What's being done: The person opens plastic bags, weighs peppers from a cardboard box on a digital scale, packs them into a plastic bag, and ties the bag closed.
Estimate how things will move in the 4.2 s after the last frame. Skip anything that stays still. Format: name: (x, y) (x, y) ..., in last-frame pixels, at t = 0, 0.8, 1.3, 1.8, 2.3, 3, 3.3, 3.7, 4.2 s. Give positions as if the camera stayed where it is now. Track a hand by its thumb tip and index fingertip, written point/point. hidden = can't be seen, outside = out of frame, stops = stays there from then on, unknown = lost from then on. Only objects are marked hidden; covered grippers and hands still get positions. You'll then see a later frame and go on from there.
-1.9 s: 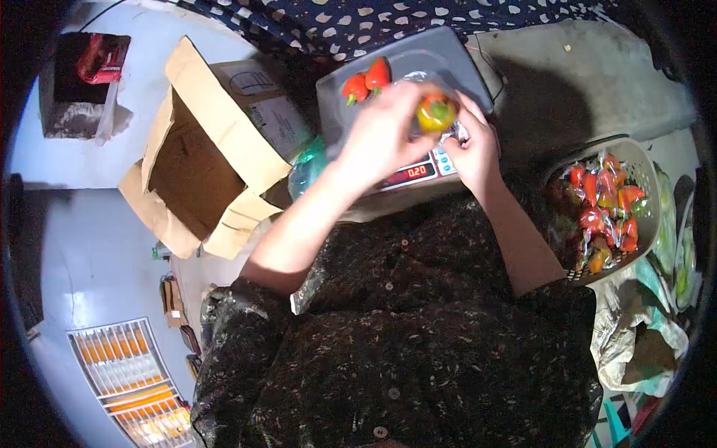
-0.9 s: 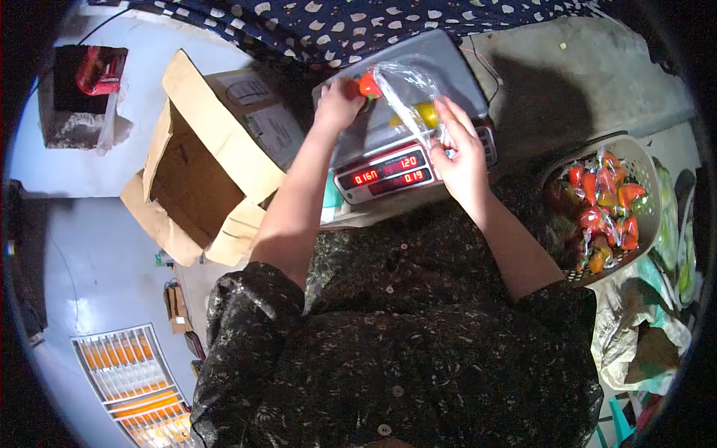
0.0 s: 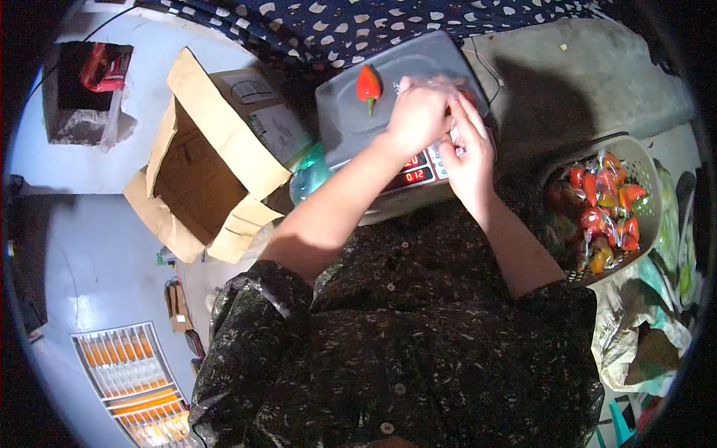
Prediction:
clear plastic bag: (443, 95) (429, 98) (440, 118) (442, 121) (391, 157) (318, 317) (347, 318) (309, 278) (302, 272)
yellow-green and orange peppers: (422, 116) (422, 116) (422, 116) hidden hidden (291, 353) (311, 340) (310, 321) (311, 315)
red pepper: hidden (454, 100) hidden hidden hidden (322, 340) (353, 324) (346, 282) (339, 274)
red pepper: (369, 85) (360, 68) (449, 95) (435, 120) (382, 200) (291, 374) (323, 363) (303, 308) (295, 303)
left hand: (450, 113)/(452, 95) (357, 76)/(344, 69) (446, 105)/(450, 74) (422, 145)/(417, 129) (335, 193)/(322, 144) (318, 318)/(330, 290) (313, 309)/(324, 300) (276, 241)/(293, 236) (318, 293)/(315, 267)
right hand: (450, 136)/(452, 94) (451, 132)/(465, 90) (455, 131)/(472, 87) (444, 138)/(450, 91) (394, 144)/(398, 91) (303, 316)/(293, 262) (340, 308)/(351, 282) (333, 312)/(334, 273) (349, 290)/(361, 278)

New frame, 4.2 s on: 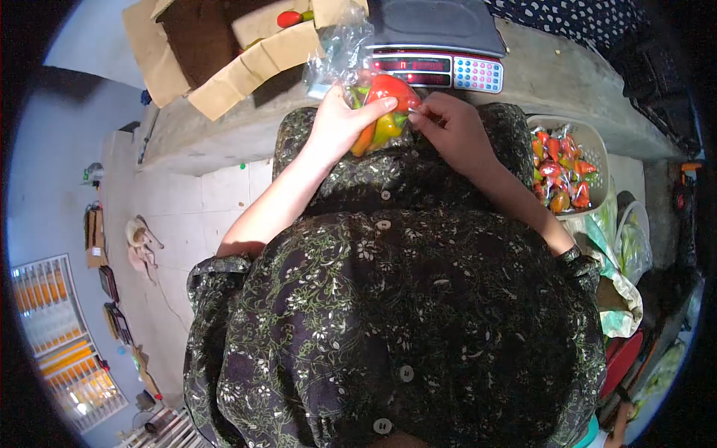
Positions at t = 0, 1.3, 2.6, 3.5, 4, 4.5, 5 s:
clear plastic bag: (364, 90) (362, 103) (446, 139) (435, 165) (432, 91) (447, 110) (440, 92)
yellow-green and orange peppers: (375, 131) (345, 146) (376, 172) (363, 166) (389, 67) (419, 129) (408, 57)
red pepper: (406, 101) (380, 128) (440, 187) (417, 182) (432, 109) (435, 99) (427, 118)
red pepper: (388, 92) (362, 122) (430, 196) (422, 190) (419, 125) (402, 76) (413, 130)
left hand: (394, 104)/(387, 84) (366, 98)/(366, 75) (436, 131)/(446, 90) (521, 111)/(532, 99) (409, 107)/(400, 66) (398, 133)/(406, 85) (389, 120)/(406, 104)
right hand: (415, 118)/(421, 115) (408, 109)/(413, 107) (413, 129)/(403, 135) (411, 154)/(418, 154) (441, 57)/(432, 75) (442, 75)/(443, 86) (459, 58)/(430, 77)

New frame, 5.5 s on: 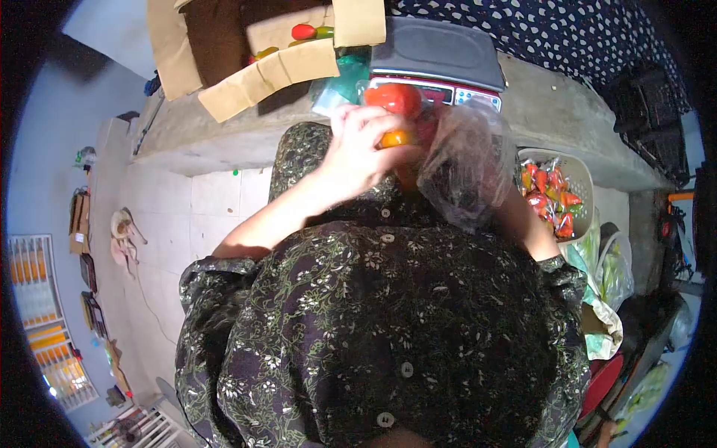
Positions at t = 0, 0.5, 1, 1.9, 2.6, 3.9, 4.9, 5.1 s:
clear plastic bag: (437, 146) (441, 102) (443, 163) (411, 193) (410, 184) (314, 49) (314, 41) (323, 157)
yellow-green and orange peppers: (398, 143) (410, 89) hidden hidden hidden (281, 46) (333, 52) (307, 151)
red pepper: (421, 125) hidden hidden hidden hidden (314, 58) (362, 149) (370, 166)
red pepper: (393, 100) (435, 136) (441, 218) (427, 213) (412, 194) (340, 19) (300, 25) (366, 188)
left hand: (377, 148)/(408, 137) (422, 161)/(434, 161) (431, 164)/(435, 141) (405, 164)/(423, 125) (385, 155)/(376, 152) (343, 104)/(352, 101) (338, 107)/(349, 107) (335, 114)/(338, 99)
right hand: (432, 124)/(428, 122) (455, 83)/(424, 86) (379, 178)/(391, 198) (392, 153)/(384, 175) (396, 138)/(378, 127) (368, 131)/(352, 69) (372, 148)/(354, 77) (378, 138)/(352, 92)

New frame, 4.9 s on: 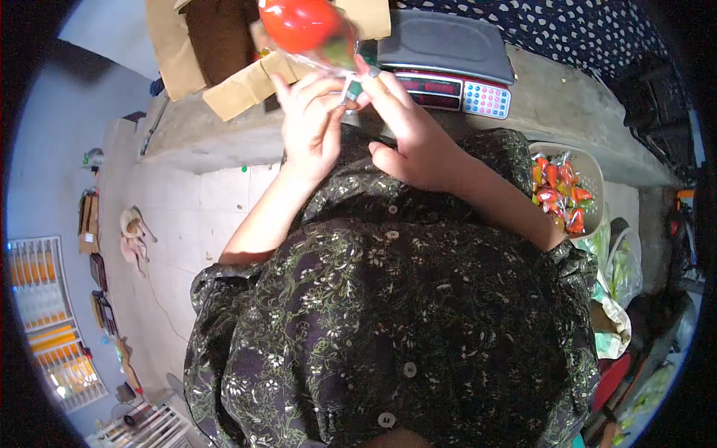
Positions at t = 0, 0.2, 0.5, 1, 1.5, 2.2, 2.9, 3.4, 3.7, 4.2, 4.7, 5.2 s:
clear plastic bag: (314, 36) (327, 154) (364, 131) (315, 132) (376, 154) (257, 118) (361, 135) (304, 43) (360, 175) (362, 183) (356, 169) (379, 136)
yellow-green and orange peppers: (334, 47) (311, 149) (362, 134) (356, 153) (311, 126) (239, 88) (361, 138) (304, 36) (384, 187) (385, 188) (383, 181) (373, 174)
red pepper: (366, 145) (376, 163) (345, 140) (288, 102) (282, 114) (274, 132) (322, 142) (350, 148) (365, 152) (367, 169) (359, 148) hidden
red pepper: (298, 20) (372, 185) (334, 162) (262, 121) (377, 162) (249, 164) (302, 175) (334, 182) (351, 186) (350, 195) (343, 187) (380, 142)
left hand: (341, 103)/(352, 103) (339, 110)/(341, 95) (356, 114)/(347, 123) (344, 100)/(338, 85) (365, 114)/(351, 136) (314, 126)/(319, 115) (344, 110)/(334, 126) (318, 65)/(330, 95) (343, 116)/(339, 139) (360, 140)/(362, 153) (339, 119)/(335, 137) (363, 85)/(367, 97)
right hand: (377, 144)/(356, 72) (383, 134)/(354, 87) (397, 130)/(373, 102) (369, 148)/(341, 91) (388, 135)/(370, 109) (350, 149)/(308, 106) (364, 127)/(369, 115) (343, 110)/(338, 71) (364, 130)/(370, 131) (362, 153)/(368, 146) (381, 147)/(382, 125) (384, 115)/(395, 104)

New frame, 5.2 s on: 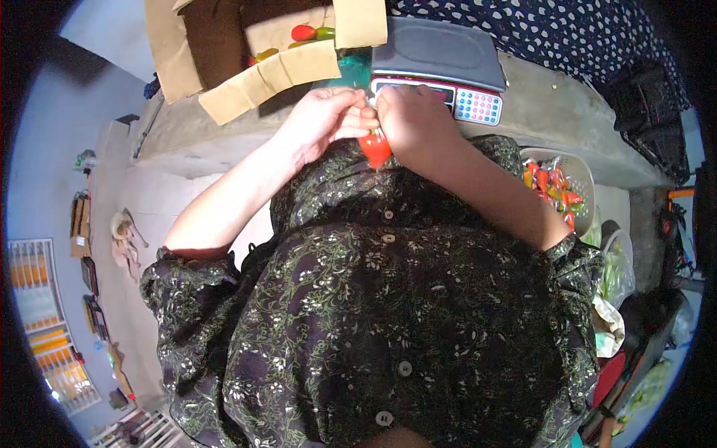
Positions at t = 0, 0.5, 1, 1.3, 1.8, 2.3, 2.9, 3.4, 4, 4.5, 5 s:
clear plastic bag: (375, 143) (388, 179) (377, 187) (398, 174) (397, 198) (411, 198) (408, 196) (386, 190) (391, 185) (407, 186) (408, 193)
yellow-green and orange peppers: (371, 180) (361, 174) (366, 183) (379, 173) (381, 203) (393, 205) (385, 200) (387, 196) (390, 192) stops
red pepper: (376, 149) (413, 186) (402, 201) (427, 188) (424, 206) (428, 205) (426, 198) hidden hidden (427, 194) (428, 197)
left hand: (361, 93)/(365, 104) (357, 139)/(355, 157) (360, 148)/(357, 166) (373, 136)/(379, 135) (371, 187)/(378, 174) (385, 188)/(383, 182) (391, 178)/(406, 156) (377, 184)/(378, 177) (378, 178)/(379, 174) (379, 187)/(373, 186) (389, 182)/(400, 169)
right hand: (381, 122)/(392, 112) (363, 156)/(369, 150) (368, 165)/(368, 162) (394, 150)/(381, 152) (392, 185)/(386, 187) (401, 184)/(400, 184) (395, 185)/(407, 183) (393, 197)/(403, 185) (395, 177)/(396, 177) (398, 169)/(395, 172) (398, 185)/(406, 182)

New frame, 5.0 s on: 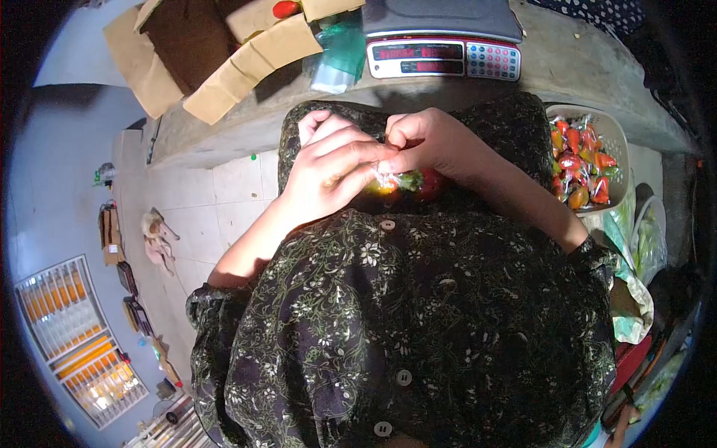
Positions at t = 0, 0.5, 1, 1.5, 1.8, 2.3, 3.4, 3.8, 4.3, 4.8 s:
clear plastic bag: (401, 181) (380, 174) (383, 166) (392, 164) (400, 164) (408, 171) (401, 161) stops
yellow-green and orange peppers: (384, 185) (381, 181) (384, 175) (394, 173) (391, 170) (398, 177) (381, 166) (382, 165) (383, 161) (385, 159)
red pepper: (427, 184) hidden hidden hidden hidden (436, 177) (427, 170) (425, 168) stops
left hand: (376, 171)/(386, 156) (370, 163)/(358, 159) (374, 153)/(368, 152) (378, 154)/(381, 140) (379, 152)/(377, 137) (388, 162)/(383, 154) (392, 145)/(392, 127) (386, 139)/(381, 130) (382, 137)/(377, 131) (381, 136)/(378, 131)
right hand: (390, 172)/(401, 167) (380, 172)/(388, 158) (388, 158)/(398, 155) (392, 153)/(405, 150) (391, 150)/(392, 144) (409, 166)/(404, 166) (400, 142)/(395, 141) (400, 140)/(394, 136) (399, 140)/(397, 141) (397, 136)/(393, 134)

